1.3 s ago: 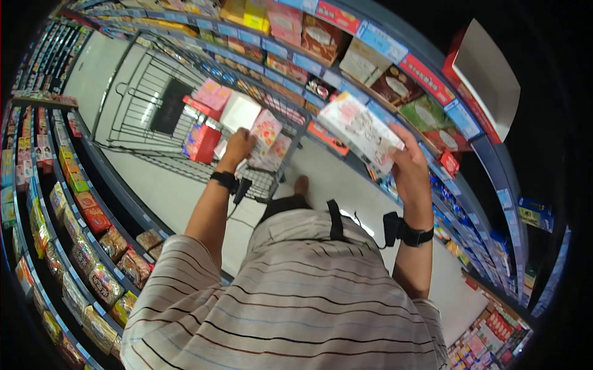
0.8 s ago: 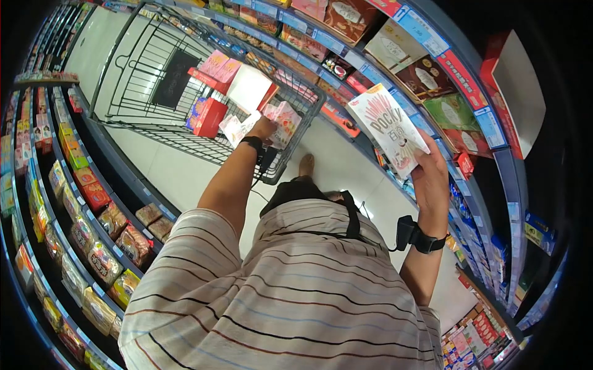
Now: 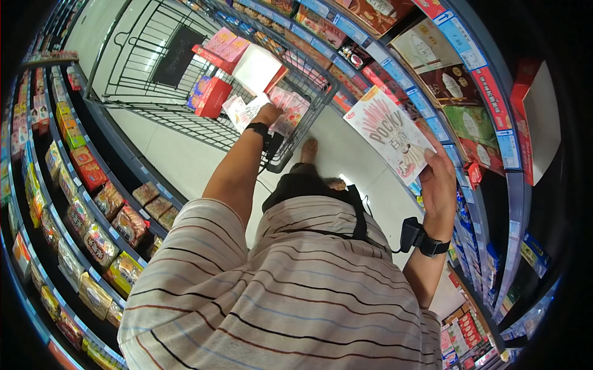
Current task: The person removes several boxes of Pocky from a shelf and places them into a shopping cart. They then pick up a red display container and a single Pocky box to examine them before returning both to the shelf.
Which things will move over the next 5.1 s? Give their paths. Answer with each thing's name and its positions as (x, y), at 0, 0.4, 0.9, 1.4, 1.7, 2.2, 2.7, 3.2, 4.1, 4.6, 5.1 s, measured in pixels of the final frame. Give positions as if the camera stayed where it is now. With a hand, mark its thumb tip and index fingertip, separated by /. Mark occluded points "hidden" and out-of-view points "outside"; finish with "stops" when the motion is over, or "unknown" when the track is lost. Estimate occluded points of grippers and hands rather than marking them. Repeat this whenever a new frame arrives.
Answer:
white Pocky box: (390, 135) (408, 114) (536, 159) hidden hidden hidden hidden hidden hidden hidden hidden
pink Pocky box: (288, 105) (300, 115) (329, 142) (398, 218) stops
red and white display tray: (536, 120) (536, 120) (536, 120) (536, 120) (536, 120) (536, 120) (547, 157) (541, 181) (542, 174) stops
left hand: (285, 109)/(277, 111) (323, 98)/(327, 99) (518, 180)/(512, 150) unknown
right hand: (429, 152)/(420, 132) (444, 157)/(439, 123) (524, 223)/(528, 179) unknown

